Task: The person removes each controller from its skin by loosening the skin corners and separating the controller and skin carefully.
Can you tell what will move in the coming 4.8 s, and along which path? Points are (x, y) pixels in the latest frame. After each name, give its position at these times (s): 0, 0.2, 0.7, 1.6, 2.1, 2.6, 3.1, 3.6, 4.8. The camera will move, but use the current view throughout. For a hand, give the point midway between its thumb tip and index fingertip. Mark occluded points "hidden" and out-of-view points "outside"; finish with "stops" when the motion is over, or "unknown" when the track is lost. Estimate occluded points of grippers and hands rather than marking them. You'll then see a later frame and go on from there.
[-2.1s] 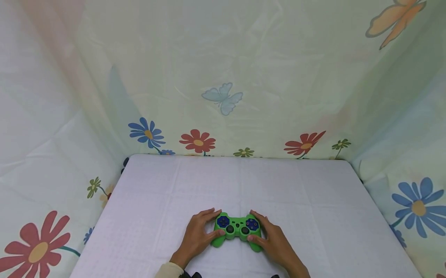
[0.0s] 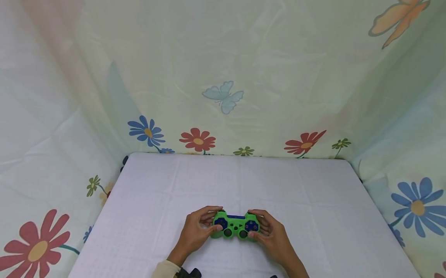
blue game controller: (236, 224) (235, 223) (236, 224) (234, 221) (233, 223) (233, 225) (233, 227) (232, 229) (231, 233)
green silicone controller skin: (236, 227) (235, 227) (236, 227) (233, 225) (233, 228) (233, 229) (233, 232) (232, 234) (231, 238)
left hand: (232, 217) (233, 217) (233, 218) (231, 218) (230, 221) (234, 218) (238, 223) (238, 226) (236, 233)
right hand: (258, 222) (258, 221) (258, 222) (256, 221) (255, 223) (255, 225) (255, 228) (253, 229) (251, 233)

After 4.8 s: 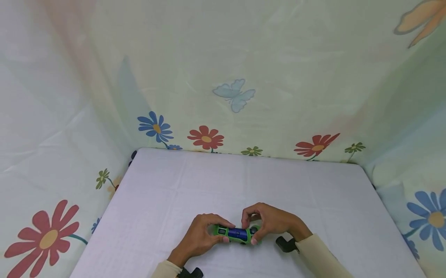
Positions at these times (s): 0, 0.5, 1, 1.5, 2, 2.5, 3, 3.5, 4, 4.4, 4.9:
right hand: (257, 235) (258, 236) (259, 237) (258, 237) (260, 237) (261, 238) (264, 235) (268, 236) (267, 236) (266, 233) (258, 237)

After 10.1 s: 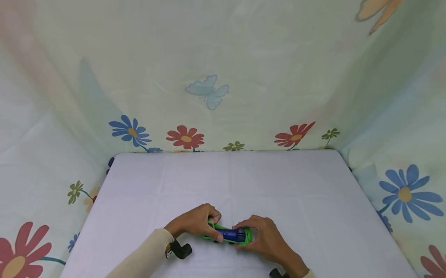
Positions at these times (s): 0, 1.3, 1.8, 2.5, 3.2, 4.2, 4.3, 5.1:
blue game controller: (228, 235) (226, 226) (226, 226) (226, 226) (226, 222) (225, 216) stops
green silicone controller skin: (228, 240) (226, 232) (226, 231) (226, 232) (226, 226) (225, 220) stops
left hand: (224, 230) (219, 225) (221, 225) (219, 231) (218, 227) (217, 220) stops
right hand: (244, 238) (243, 229) (244, 228) (244, 228) (245, 221) (253, 217) stops

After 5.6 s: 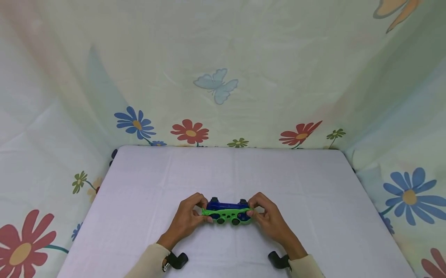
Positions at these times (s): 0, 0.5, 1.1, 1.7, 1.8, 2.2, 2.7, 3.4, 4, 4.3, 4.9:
left hand: (220, 214) (220, 214) (220, 214) (220, 211) (220, 210) (221, 208) (220, 205) (220, 207) (222, 212) stops

